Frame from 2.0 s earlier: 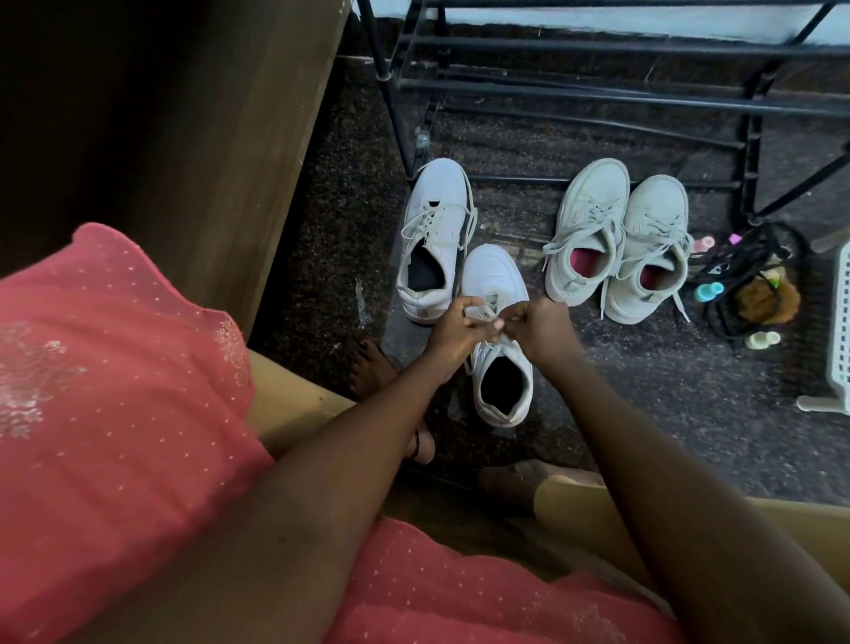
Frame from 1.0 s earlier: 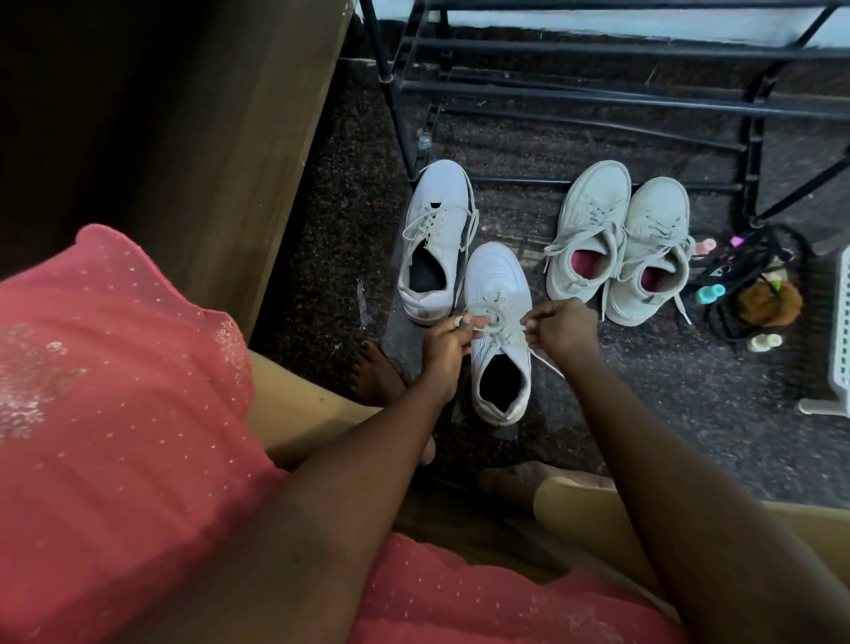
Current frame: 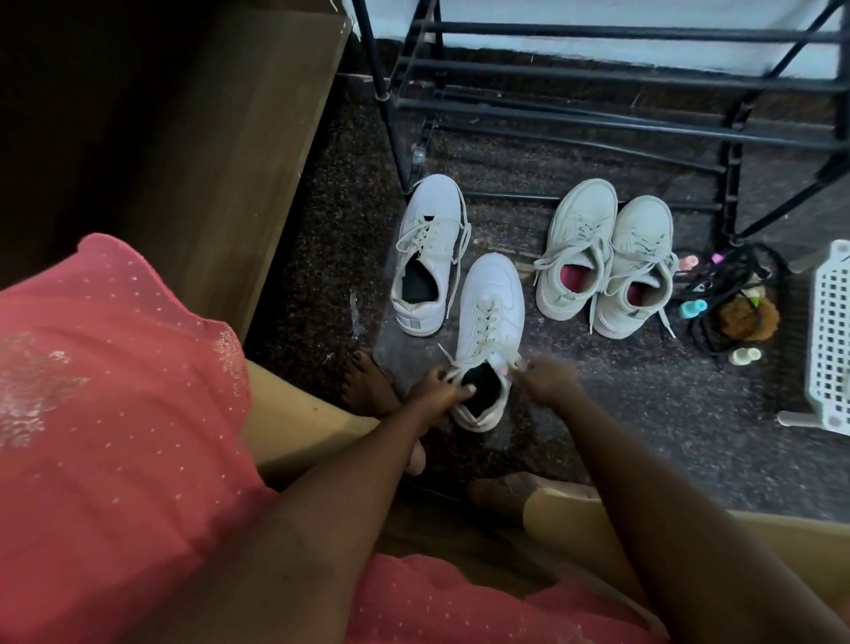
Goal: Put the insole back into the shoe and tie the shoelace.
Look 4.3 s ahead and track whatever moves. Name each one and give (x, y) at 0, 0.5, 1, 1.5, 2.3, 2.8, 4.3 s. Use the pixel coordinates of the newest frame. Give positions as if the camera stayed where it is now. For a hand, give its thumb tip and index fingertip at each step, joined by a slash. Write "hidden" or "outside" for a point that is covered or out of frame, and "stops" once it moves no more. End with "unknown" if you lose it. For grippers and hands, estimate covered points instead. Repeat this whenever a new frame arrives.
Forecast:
white sneaker with black lining: (487, 341) (506, 276) (509, 259) (499, 286) stops
white sneaker with black lining: (428, 255) (428, 255) (430, 241) (422, 266) (417, 338) (418, 340) (381, 399)
left hand: (477, 389)/(455, 375) (483, 327)/(479, 321) (436, 285)/(434, 279) (413, 333)/(398, 317) (403, 356)/(402, 354) (406, 357)/(408, 349) (396, 235)/(405, 245)
right hand: (508, 367)/(519, 390) (518, 320)/(519, 324) (522, 296)/(522, 287) (427, 343)/(426, 331) (431, 353)/(428, 355) (428, 364)/(429, 351) (373, 181)/(402, 225)

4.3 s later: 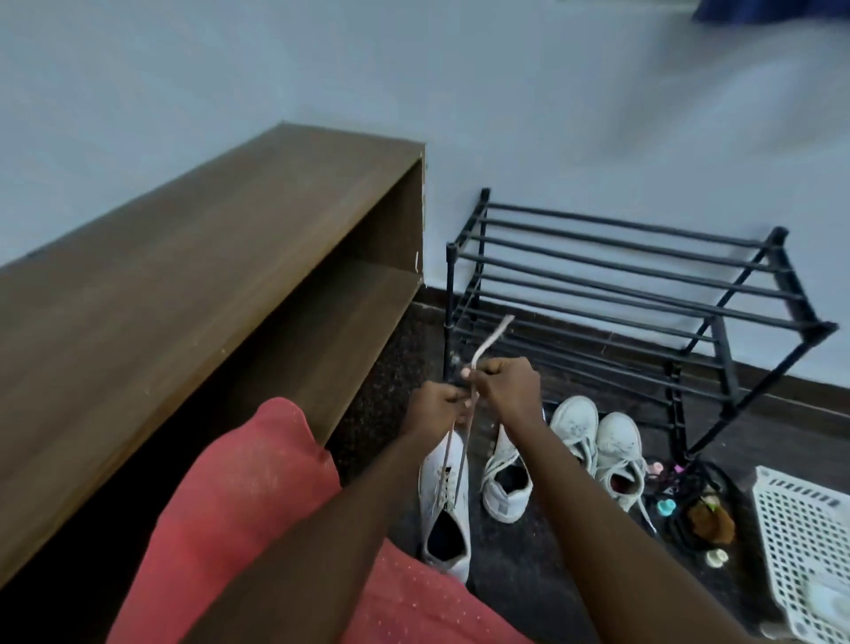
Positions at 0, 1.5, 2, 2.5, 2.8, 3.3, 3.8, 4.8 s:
left hand: (468, 400)/(470, 407) (459, 384)/(461, 371) (430, 363)/(438, 373) (446, 418)/(427, 420) (401, 435)/(384, 435) (324, 468)/(322, 465) (316, 468)/(315, 467) (437, 500)/(439, 503)
right hand: (466, 371)/(481, 394) (467, 383)/(462, 392) (486, 381)/(481, 384) (473, 418)/(492, 439) (502, 452)/(520, 458) (566, 478)/(571, 475) (577, 505)/(592, 510) (472, 503)/(471, 506)

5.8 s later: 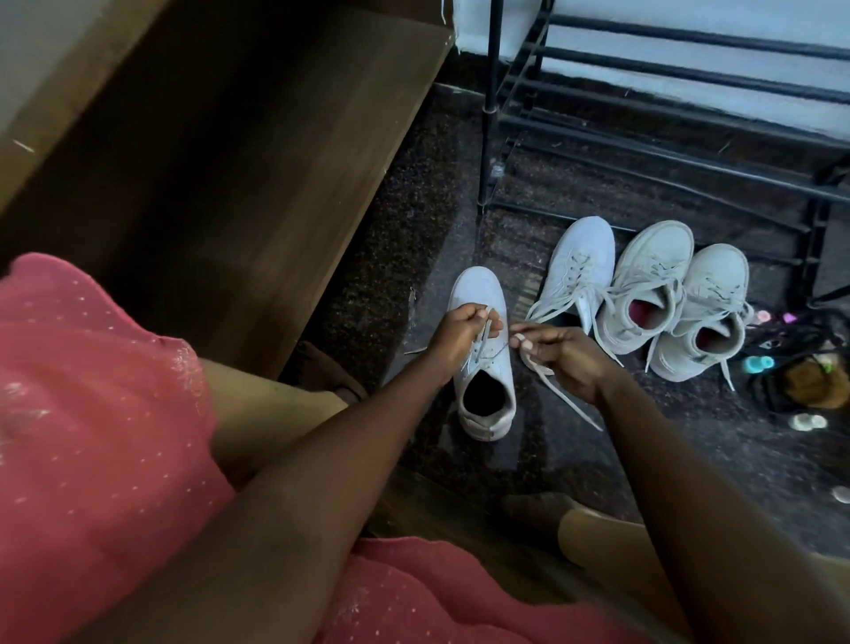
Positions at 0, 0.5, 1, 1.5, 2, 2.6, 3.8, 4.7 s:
left hand: (480, 317)/(496, 326) (493, 327)/(496, 335) (491, 327)/(488, 341) (480, 331)/(477, 317) (477, 351)/(472, 323) (480, 347)/(483, 327) (420, 356)/(419, 361) (484, 415)/(487, 409)
right hand: (520, 352)/(508, 345) (489, 324)/(496, 318) (491, 330)/(494, 321) (489, 343)/(493, 341) (499, 339)/(493, 344) (489, 347)/(492, 343) (544, 371)/(540, 371) (553, 369)/(549, 334)

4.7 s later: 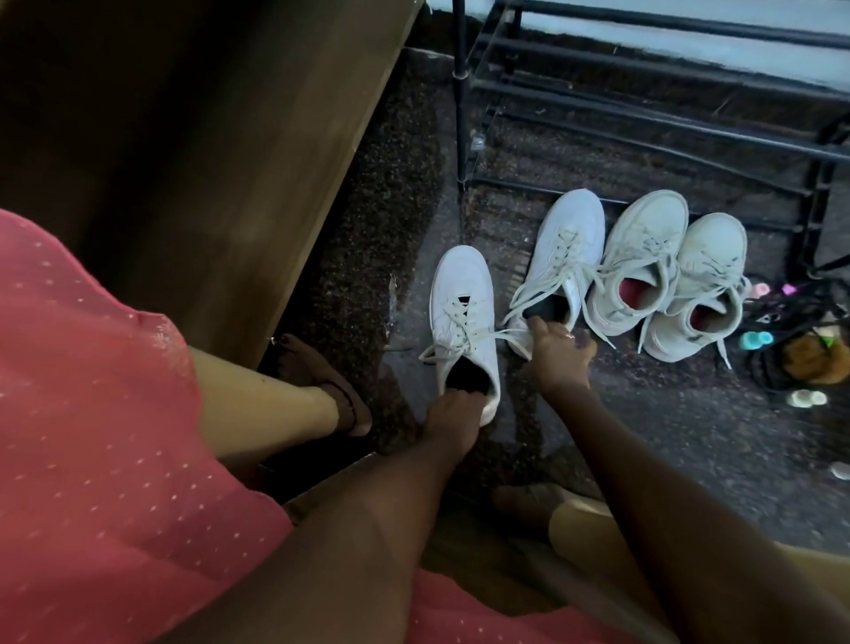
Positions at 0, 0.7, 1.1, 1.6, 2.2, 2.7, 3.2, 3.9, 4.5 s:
white sneaker with black lining: (560, 270) (552, 307) (575, 307) (669, 227) outside outside outside outside outside
white sneaker with black lining: (464, 332) (483, 305) (498, 276) (532, 184) outside outside outside outside outside
off-white sneaker with pink insole: (636, 263) (636, 263) (636, 263) (636, 263) (636, 263) (636, 263) (636, 263) (640, 259) (624, 281)
left hand: (469, 406)/(472, 399) (472, 377)/(479, 369) (480, 359)/(492, 344) (496, 310)/(510, 302) outside outside outside (613, 336)/(624, 287) (621, 344)/(607, 327)
right hand: (539, 356)/(534, 318) (548, 371)/(546, 371) (566, 399)/(568, 401) (626, 366)/(628, 393) outside outside outside (671, 345)/(689, 323) (668, 346)/(675, 356)

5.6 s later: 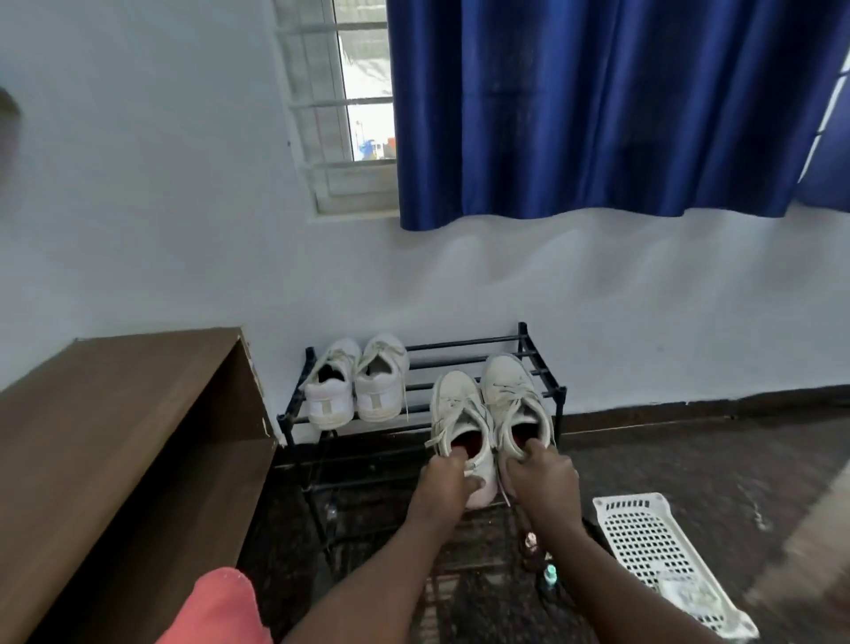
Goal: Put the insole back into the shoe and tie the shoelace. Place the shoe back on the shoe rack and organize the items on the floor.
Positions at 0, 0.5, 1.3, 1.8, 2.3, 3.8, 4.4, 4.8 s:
off-white sneaker with pink insole: (462, 433) (456, 355) (455, 364) stops
off-white sneaker with pink insole: (517, 414) (501, 344) (497, 363) stops
black shoelace: (563, 544) (563, 544) (563, 544) (563, 544) (568, 544) (587, 426) (602, 451) (583, 445)
left hand: (479, 477)/(461, 470) (470, 378)/(457, 371) (515, 431)/(501, 410) (540, 527)/(537, 534) (565, 541)/(557, 549) (549, 411)/(553, 416) (582, 457)/(596, 422) (563, 447)/(568, 456)
right hand: (508, 450)/(525, 468) (500, 363)/(500, 363) (562, 424)/(568, 399) (585, 551)/(592, 561) (586, 549)/(592, 556) (609, 439)/(607, 436) (600, 445)/(592, 446) (597, 445)/(594, 447)

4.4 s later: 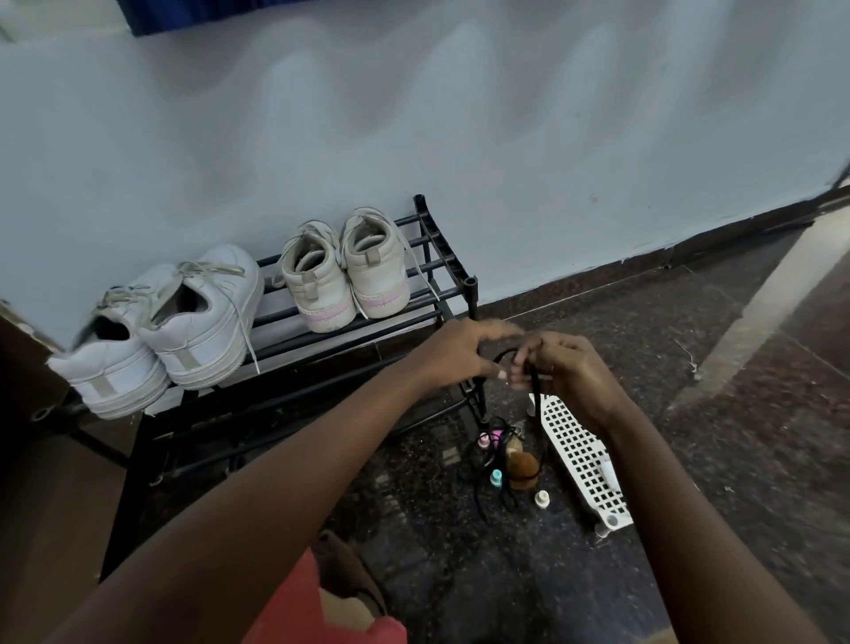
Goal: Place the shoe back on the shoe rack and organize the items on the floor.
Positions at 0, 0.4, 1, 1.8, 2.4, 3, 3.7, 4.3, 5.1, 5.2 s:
black shoelace: (529, 365) (503, 361) (492, 369) (481, 352) (504, 394) (492, 406) (499, 392) (488, 405) (482, 400) (479, 405)
left hand: (503, 377)/(519, 322) (475, 371)/(483, 384) (481, 326)/(493, 331) (369, 272)/(381, 296) (485, 398)/(486, 396) (442, 448)/(436, 417) (384, 447)/(373, 444) (435, 416)/(435, 416) (420, 401)/(420, 407) (398, 409)/(395, 417)
right hand: (525, 360)/(513, 366) (522, 355)/(518, 360) (491, 351)/(480, 341) (530, 382)/(522, 369) (488, 388)/(501, 378) (499, 377)/(511, 383) (517, 373)/(531, 378) (510, 398)/(518, 401) (510, 395)/(520, 408) (516, 400)/(530, 415)

